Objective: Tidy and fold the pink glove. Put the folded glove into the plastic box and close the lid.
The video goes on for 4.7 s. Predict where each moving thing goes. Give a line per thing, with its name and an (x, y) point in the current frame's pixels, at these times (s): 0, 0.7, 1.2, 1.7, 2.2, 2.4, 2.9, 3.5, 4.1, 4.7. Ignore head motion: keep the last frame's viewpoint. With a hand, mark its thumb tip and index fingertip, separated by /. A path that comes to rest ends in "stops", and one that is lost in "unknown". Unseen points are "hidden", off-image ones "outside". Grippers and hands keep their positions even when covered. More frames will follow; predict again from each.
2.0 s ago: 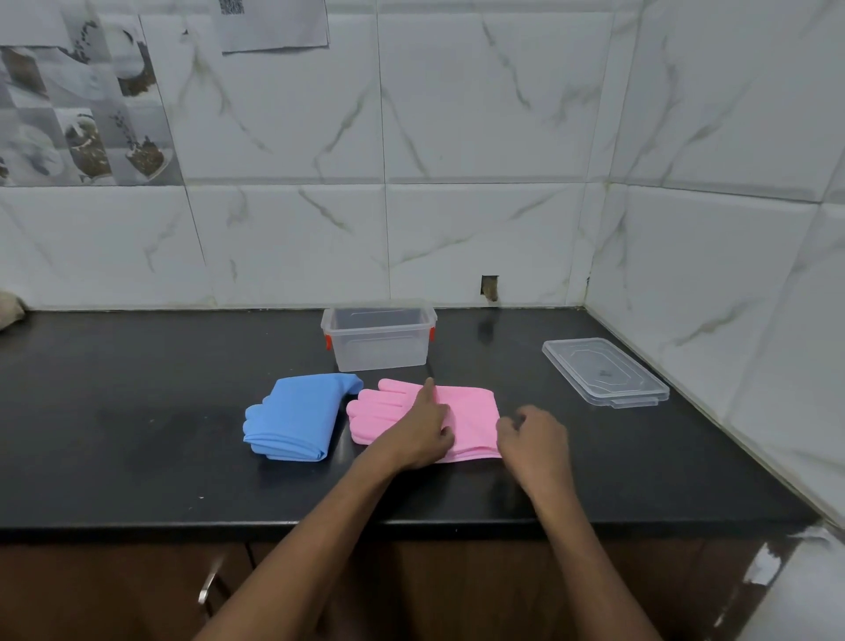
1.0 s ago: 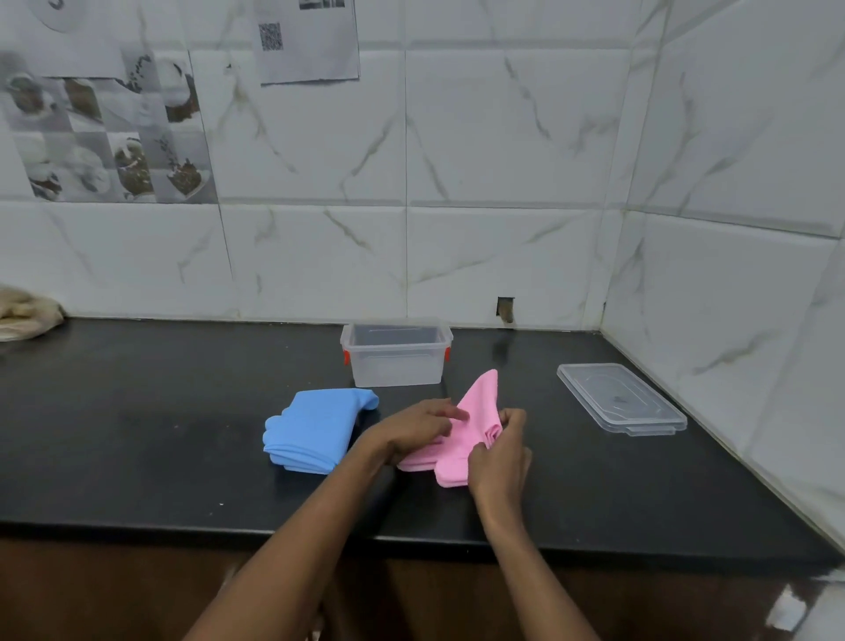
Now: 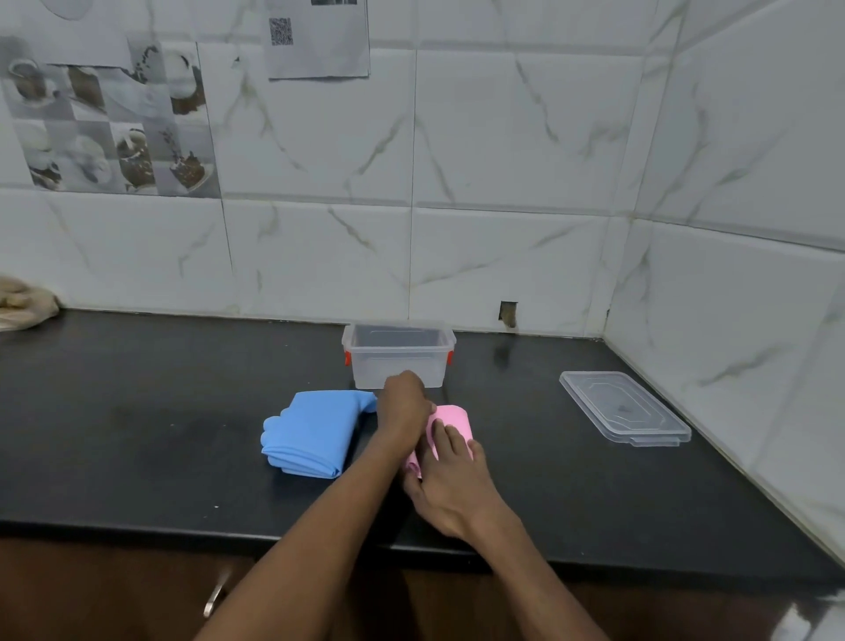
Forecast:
pink rubber gloves: (441, 434) (437, 445) (441, 404) (327, 368) (314, 400) (319, 408) (319, 396) (315, 407) stops
clear plastic box with red latches: (399, 355) (399, 355) (399, 355) (399, 355) (399, 355) (399, 355) (398, 353) (428, 368) (466, 416) (469, 417)
left hand: (430, 402)/(422, 403) (415, 399)/(421, 415) (436, 375)/(447, 398) (332, 367)/(331, 363) (316, 388)/(292, 386) (313, 397)/(290, 385) (365, 414)/(357, 375) (355, 440)/(349, 379) (357, 436)/(347, 380) (413, 360)/(410, 354)
right hand: (406, 464)/(421, 420) (437, 425)/(462, 431) (440, 396)/(460, 383) (343, 372)/(351, 373) (326, 400)/(355, 382) (334, 409)/(361, 393) (404, 370)/(407, 346) (459, 370)/(449, 363) (497, 437)/(486, 426) (525, 374)/(516, 373)

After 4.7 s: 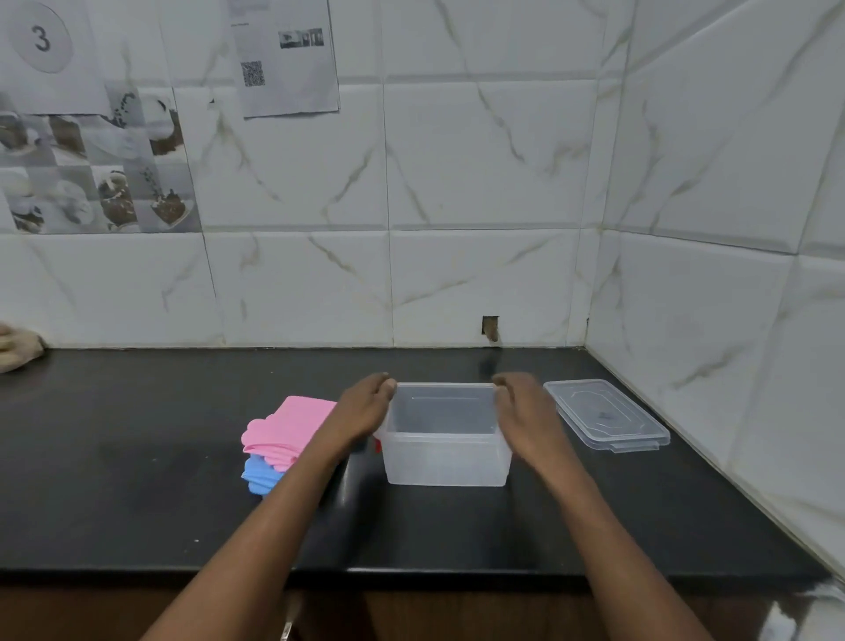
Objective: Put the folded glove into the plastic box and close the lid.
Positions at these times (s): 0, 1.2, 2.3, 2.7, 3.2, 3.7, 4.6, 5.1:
pink rubber gloves: (288, 431) (281, 430) (443, 364) (449, 401) (452, 437) (453, 439) (447, 444) (445, 445)
left hand: (390, 380)/(388, 374) (307, 451)/(320, 443) (417, 361)/(414, 356) (418, 405)/(415, 399) (421, 418)/(420, 422) (447, 423)/(445, 420) (419, 429)/(425, 428) (425, 419)/(434, 416)
right hand: (498, 387)/(491, 387) (352, 426)/(340, 431) (462, 347)/(470, 355) (474, 396)/(485, 391) (477, 417)/(484, 364) (458, 418)/(459, 410) (481, 435)/(473, 420) (478, 436)/(475, 425)

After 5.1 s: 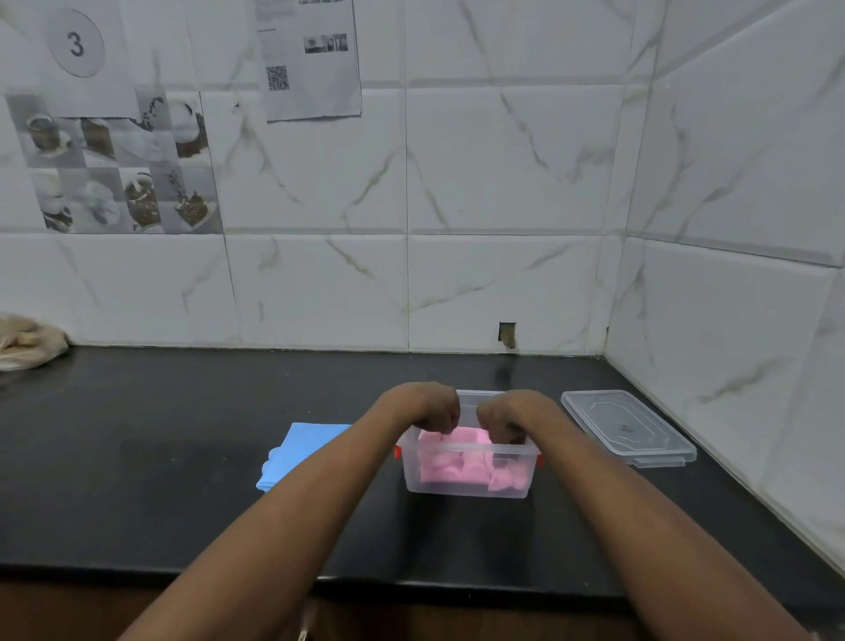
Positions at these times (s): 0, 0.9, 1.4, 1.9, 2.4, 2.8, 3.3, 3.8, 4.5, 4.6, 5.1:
pink rubber gloves: (470, 459) (472, 476) stops
blue rubber gloves: (298, 451) (298, 451) (299, 472) (280, 453) (297, 434) (438, 356) (474, 412) (469, 426) (469, 441) stops
left hand: (443, 428)/(452, 424) (331, 404)/(350, 388) (335, 459)/(340, 422) (323, 432)/(319, 387) (336, 418)/(348, 375) (425, 337)/(421, 335) (455, 390)/(416, 384) (450, 408)/(427, 405) (457, 419)/(441, 400) (474, 433)/(459, 422) (458, 460)/(463, 424)
right hand: (497, 446)/(493, 434) (481, 396)/(483, 394) (398, 431)/(386, 433) (314, 457)/(341, 443) (372, 423)/(372, 408) (464, 322)/(463, 336) (491, 401)/(506, 402) (494, 408)/(505, 407) (492, 421)/(495, 405) (486, 435)/(486, 427) (498, 452)/(490, 442)

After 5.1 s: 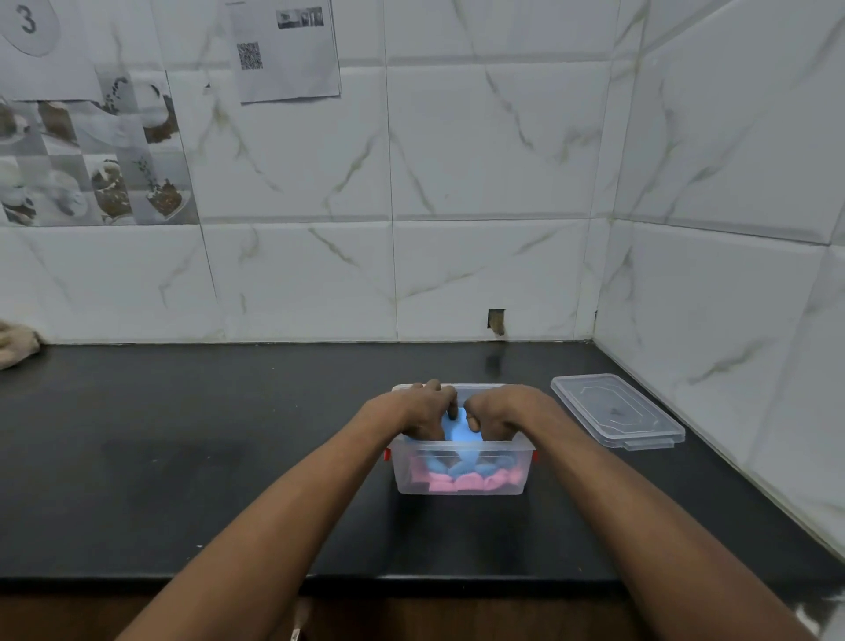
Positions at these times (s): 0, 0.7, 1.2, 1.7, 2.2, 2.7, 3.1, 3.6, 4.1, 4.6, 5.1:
clear plastic lid: (617, 410) (617, 410) (617, 410) (609, 411) (608, 412) (474, 371) (456, 405) (449, 409) stops
left hand: (450, 450)/(453, 413) (425, 419)/(432, 410) (404, 390)/(416, 379) (399, 388)/(414, 383) (392, 389)/(411, 380) (360, 335)/(376, 362) (391, 390)/(376, 407) (381, 399)/(368, 416) (386, 378)/(386, 375) (425, 375)/(422, 356) (479, 405)/(467, 373)
right hand: (490, 440)/(482, 430) (476, 430)/(467, 419) (588, 427)/(605, 432) (576, 424)/(612, 416) (572, 436)/(644, 398) (506, 413)/(497, 347) (494, 442)/(471, 388) (471, 378)/(495, 357) (502, 378)/(499, 367) (473, 372)/(490, 356) (485, 368)/(495, 353)

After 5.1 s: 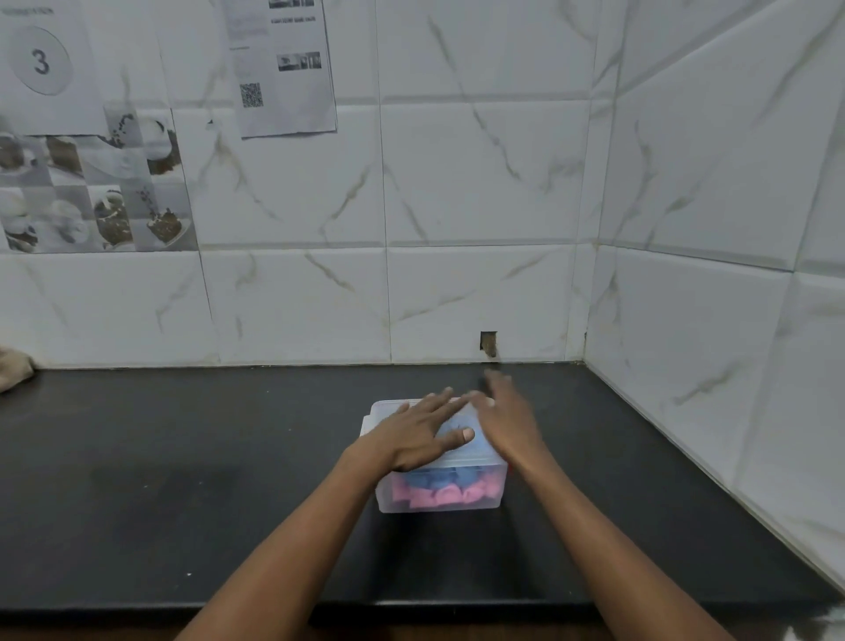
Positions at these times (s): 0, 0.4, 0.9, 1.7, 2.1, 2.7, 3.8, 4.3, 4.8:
pink rubber gloves: (445, 493) (445, 493) (445, 493) (445, 493) (445, 493) (445, 493) (441, 486) (434, 411) (429, 375)
blue rubber gloves: (445, 459) (445, 459) (445, 459) (445, 459) (445, 459) (445, 459) (444, 454) (432, 383) (427, 347)
clear plastic box with red latches: (440, 467) (440, 467) (438, 466) (437, 464) (440, 462) (443, 462) (442, 461) (432, 392) (427, 356)
clear plastic lid: (440, 434) (436, 431) (437, 432) (434, 430) (437, 430) (440, 429) (439, 425) (429, 371) (427, 342)
left hand: (469, 427)/(458, 395) (473, 440)/(456, 403) (473, 440)/(456, 403) (384, 430)/(384, 451) (376, 431)/(362, 414) (365, 429)/(376, 419) (405, 444)/(397, 425) (400, 384)/(398, 375) (403, 353)/(402, 347)
right hand: (475, 390)/(485, 375) (505, 426)/(498, 453) (507, 424)/(508, 427) (455, 423)/(437, 410) (458, 424)/(438, 407) (458, 427)/(439, 410) (472, 452)/(472, 428) unknown

